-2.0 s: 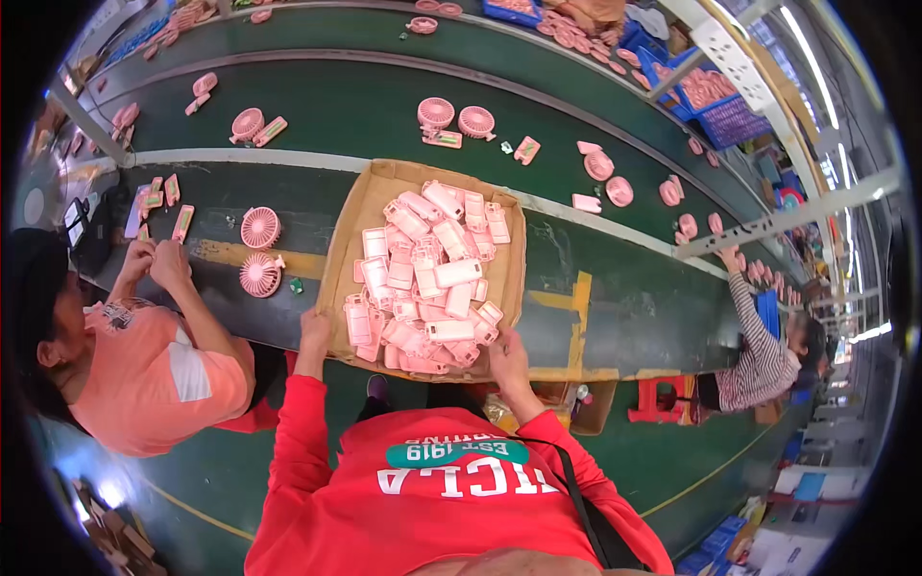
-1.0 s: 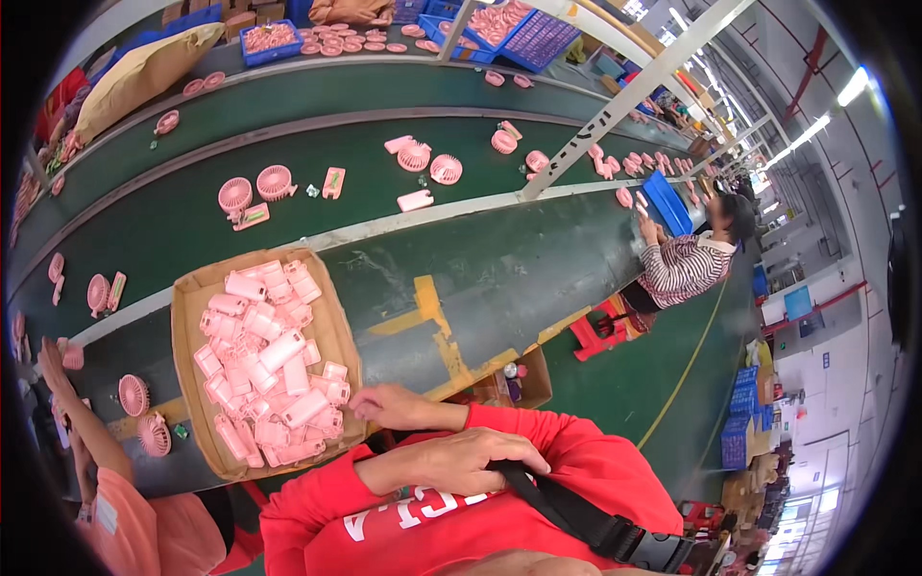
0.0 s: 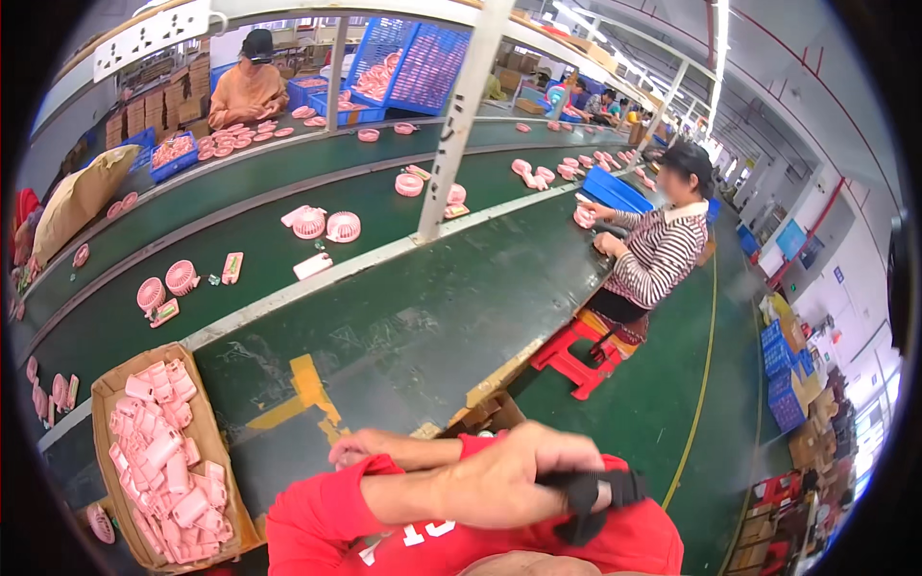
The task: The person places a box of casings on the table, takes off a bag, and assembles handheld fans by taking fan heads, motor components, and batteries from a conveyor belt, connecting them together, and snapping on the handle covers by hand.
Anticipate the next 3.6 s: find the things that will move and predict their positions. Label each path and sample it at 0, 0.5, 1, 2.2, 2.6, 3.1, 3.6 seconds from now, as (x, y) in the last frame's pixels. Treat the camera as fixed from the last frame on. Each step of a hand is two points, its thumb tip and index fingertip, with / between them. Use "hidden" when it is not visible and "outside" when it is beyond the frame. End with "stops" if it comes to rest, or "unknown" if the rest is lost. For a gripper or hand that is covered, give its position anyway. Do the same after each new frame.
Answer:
black shoulder bag: (588, 501) (479, 449) (529, 331) (506, 335) (506, 326) (521, 305) (524, 295)
left hand: (599, 501)/(593, 498) (688, 295)/(670, 308) (636, 203)/(620, 211) (470, 341)/(450, 318) (492, 348)/(475, 337) (508, 385)/(493, 350) (422, 444)/(422, 430)
right hand: (345, 461)/(338, 458) (436, 290)/(416, 291) (517, 236)/(509, 245) (552, 361)/(564, 350) (549, 325)/(557, 321) (566, 310)/(571, 306) (482, 347)/(514, 320)

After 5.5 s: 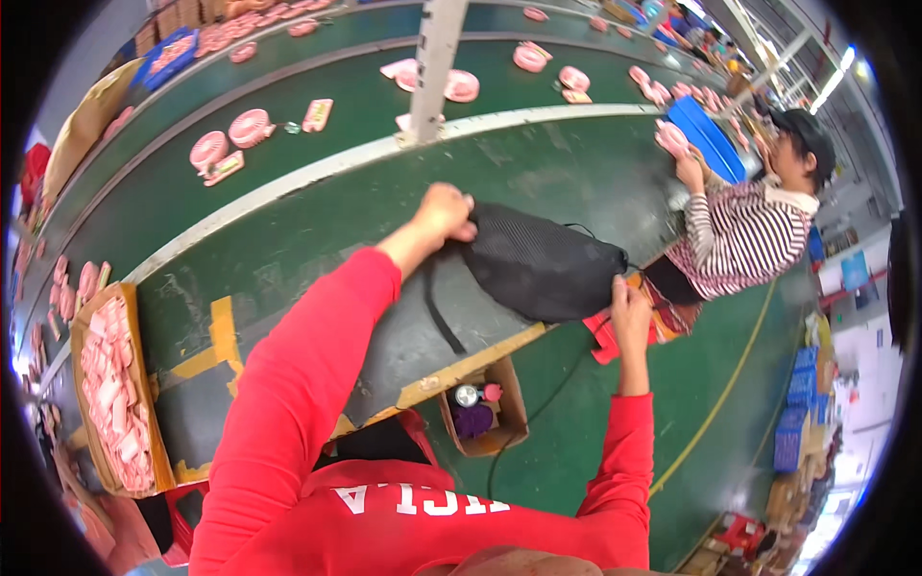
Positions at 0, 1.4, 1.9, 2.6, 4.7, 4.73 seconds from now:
black shoulder bag: (545, 265) (553, 241) stops
pink round fan head: (209, 150) (209, 150) (209, 150) (231, 185) (165, 438) (168, 446)
pink fan handle with battery: (223, 168) (223, 168) (223, 168) (279, 160) (283, 436) (283, 437)
pink round fan head: (249, 128) (249, 128) (249, 128) (321, 155) (331, 237) (331, 237)
pink fan handle with battery: (317, 115) (317, 115) (349, 112) (384, 153) (390, 252) (390, 252)
left hand: (473, 199)/(470, 210) (284, 328)/(287, 322) (248, 154)/(222, 155) (236, 183)/(239, 179) (190, 405)/(188, 379) (193, 411)/(191, 382)
right hand: (619, 278)/(619, 297) (341, 205)/(350, 176) (352, 119)/(351, 104) (358, 181)/(363, 178) (294, 400)/(298, 404) (295, 396)/(297, 404)

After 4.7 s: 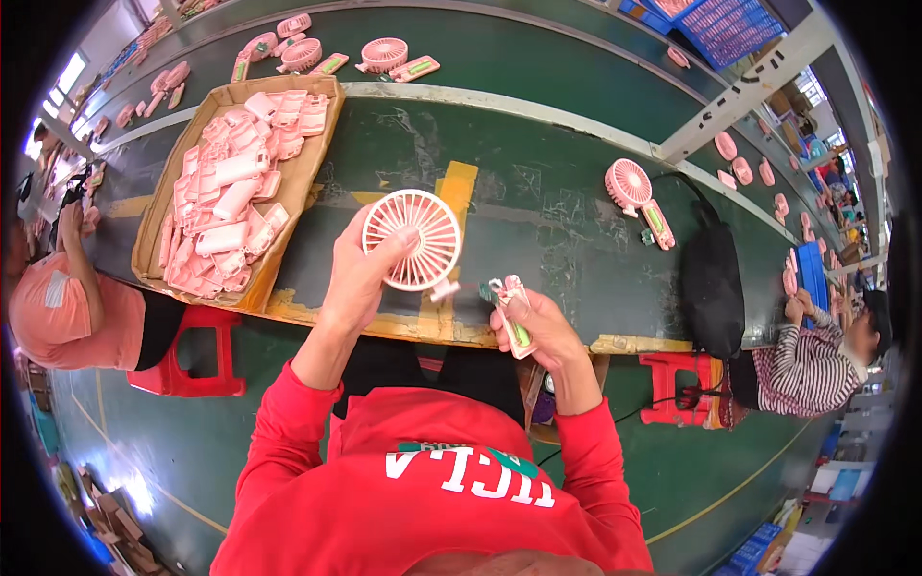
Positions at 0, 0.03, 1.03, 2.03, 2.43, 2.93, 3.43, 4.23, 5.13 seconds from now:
pink round fan head: (411, 239) (417, 250) (479, 251) (476, 248) (474, 248) (470, 248) (471, 248) (476, 244) (496, 247)
pink fan handle with battery: (514, 317) (514, 318) (487, 332) (485, 331) (484, 331) (483, 332) (481, 334) (481, 324) (486, 324)
left hand: (411, 231)/(406, 206) (416, 238)/(411, 211) (459, 280)/(453, 241) (458, 305)/(456, 304) (459, 306)/(457, 301) (457, 320)/(477, 295) (464, 328)/(478, 303) (458, 311)/(467, 277) (450, 304)/(444, 299)
right hand: (505, 293)/(489, 299) (509, 289)/(490, 299) (479, 313)/(468, 311) (500, 292)/(472, 298) (493, 297)/(470, 299) (491, 302)/(469, 300) (477, 318)/(466, 300) (484, 289)/(470, 292) (499, 290)/(485, 290)

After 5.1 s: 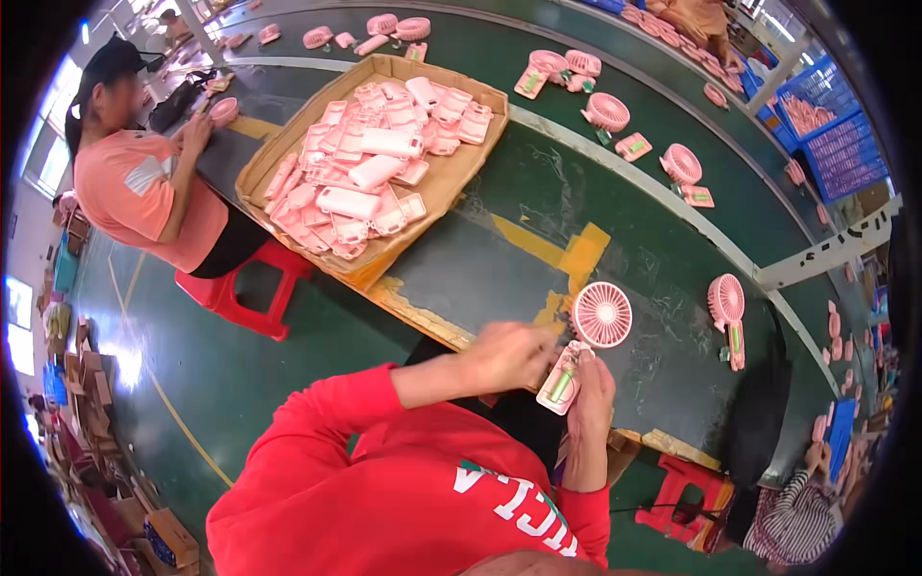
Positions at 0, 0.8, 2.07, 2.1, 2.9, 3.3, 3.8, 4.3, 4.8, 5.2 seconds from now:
pink round fan head: (602, 314) (615, 307) (642, 318) (641, 317) (631, 315) (654, 325) (654, 328) (711, 248) (619, 81) (639, 84)
pink fan handle with battery: (563, 379) (578, 370) (596, 373) (596, 373) (586, 371) (597, 373) (593, 375) (654, 248) (600, 91) (623, 91)
pink handle cover: (390, 143) (372, 134) (577, 369) (577, 369) (574, 370) (585, 373) (584, 375) (640, 249) (597, 92) (621, 92)
pink fan handle with battery: (530, 82) (530, 82) (530, 82) (530, 82) (530, 82) (530, 82) (530, 82) (530, 82) (530, 82) (673, 125)
left hand: (542, 350)/(539, 343) (360, 136)/(361, 115) (548, 392)/(540, 339) (547, 392)/(540, 339) (535, 396)/(536, 347) (560, 385)/(544, 375) (558, 391)/(549, 381) (588, 259)/(579, 256) (581, 97)/(579, 85) (610, 114)/(600, 111)
right hand: (587, 352)/(573, 347) (577, 343)/(561, 336) (567, 367)/(556, 337) (566, 368)/(556, 337) (558, 359)/(554, 336) (581, 367)/(576, 338) (580, 366)/(578, 342) (635, 305)/(634, 294) (668, 162)/(679, 174) (640, 153)/(636, 156)

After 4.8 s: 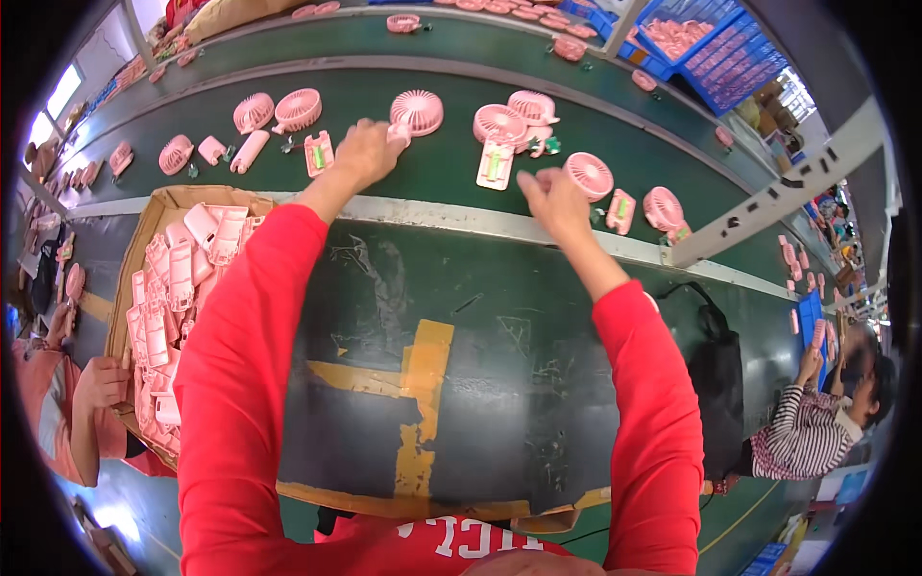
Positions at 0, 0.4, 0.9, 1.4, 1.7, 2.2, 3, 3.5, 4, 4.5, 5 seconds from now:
pink round fan head: (416, 112) (433, 116) (462, 183) stops
pink fan handle with battery: (392, 140) (407, 141) (421, 224) stops
pink handle cover: (392, 140) (407, 141) (421, 224) stops
pink round fan head: (498, 125) (498, 125) (462, 359) (389, 492) outside (420, 531) (446, 467) (456, 473) stops
pink fan handle with battery: (496, 164) (490, 194) (461, 464) (522, 481) (485, 509) (463, 526) (463, 502) (464, 507) stops
left hand: (391, 138)/(387, 123) (426, 152)/(416, 148) (491, 336)/(462, 283) (397, 462)/(377, 402) (402, 511)/(401, 430) (434, 476)/(424, 421) (441, 484)/(440, 476) (436, 481)/(435, 475) (432, 481)/(430, 477) (433, 480)/(431, 479) (434, 495)/(455, 479)
right hand: (520, 180)/(539, 184) (479, 185)/(477, 187) (447, 459)/(441, 435) (512, 476)/(515, 459) (473, 487)/(461, 488) (462, 507)/(440, 497) (460, 468)/(447, 467) (476, 469)/(450, 468) (473, 465)/(452, 460) (470, 467)/(447, 459) (461, 484)/(445, 463)

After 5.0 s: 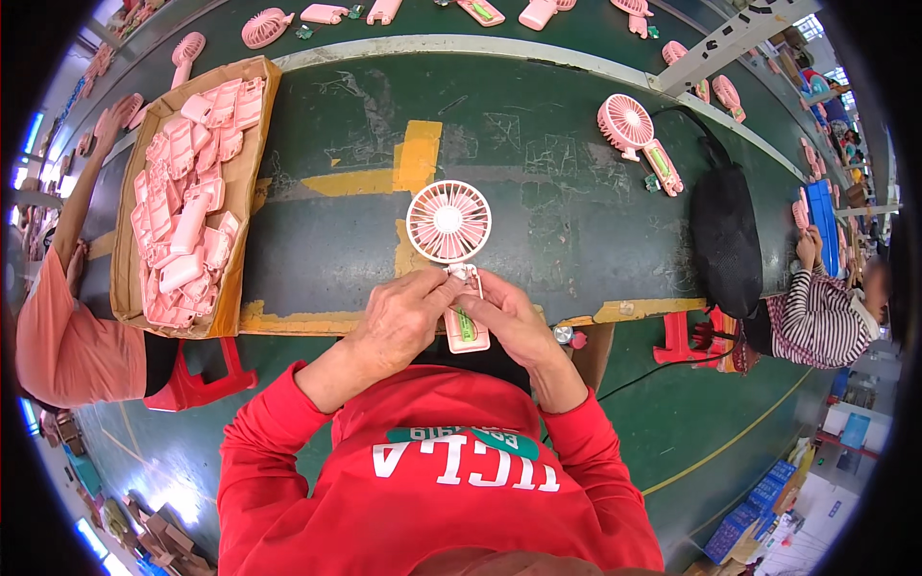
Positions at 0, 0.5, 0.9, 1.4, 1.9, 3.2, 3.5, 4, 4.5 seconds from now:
pink round fan head: (448, 220) (449, 218) (450, 216) (460, 214) (468, 212) (460, 209) (453, 211) (447, 213) (447, 215)
pink fan handle with battery: (465, 315) (466, 313) (468, 307) (464, 305) (462, 304) (446, 298) (443, 297) (436, 297) (434, 299)
pink handle cover: hidden hidden (190, 224) (190, 224) (190, 224) (404, 296) (436, 297) stops
left hand: (439, 306)/(459, 278) (447, 312)/(461, 286) (450, 294)/(456, 258) (443, 307)/(447, 294) (445, 296)/(442, 287) (416, 323)/(386, 269) (451, 328)/(413, 276) (446, 320)/(414, 273) (447, 329)/(411, 281)
right hand: (467, 292)/(449, 273) (460, 296)/(448, 274) (467, 269)/(449, 270) (471, 265)/(455, 265) (473, 266)/(460, 261) (471, 265)/(442, 254) (461, 284)/(432, 257) (449, 295)/(427, 258) (446, 303)/(430, 260)

